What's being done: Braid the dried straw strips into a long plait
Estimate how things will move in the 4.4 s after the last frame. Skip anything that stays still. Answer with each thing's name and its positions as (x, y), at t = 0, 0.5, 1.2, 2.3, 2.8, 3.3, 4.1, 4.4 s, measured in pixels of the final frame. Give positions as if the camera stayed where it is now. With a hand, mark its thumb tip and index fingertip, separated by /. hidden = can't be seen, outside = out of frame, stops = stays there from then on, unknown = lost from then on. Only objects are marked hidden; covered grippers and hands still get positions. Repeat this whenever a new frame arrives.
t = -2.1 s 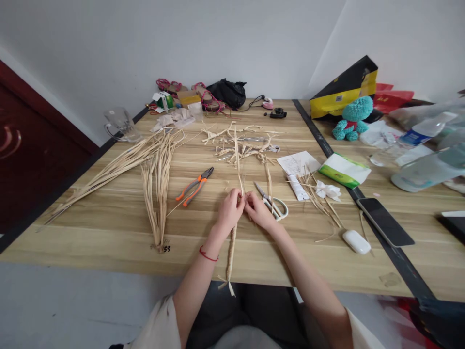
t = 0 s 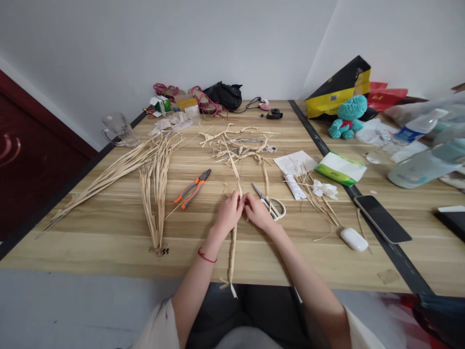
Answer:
long flat straw strip: (238, 177) (227, 176) (227, 177) (224, 177) stops
left hand: (242, 201)/(242, 201) (239, 199)/(240, 197) (239, 199)/(241, 197) (236, 197)/(237, 195) (238, 197)/(239, 196) (235, 195)/(237, 194) (235, 190)/(236, 197) (236, 190)/(236, 197)
right hand: (247, 207)/(243, 204) (248, 202)/(243, 199) (246, 198)/(242, 196) (245, 199)/(242, 201) (245, 198)/(242, 200) (242, 199)/(240, 202) (243, 197)/(242, 201) (244, 196)/(244, 199)

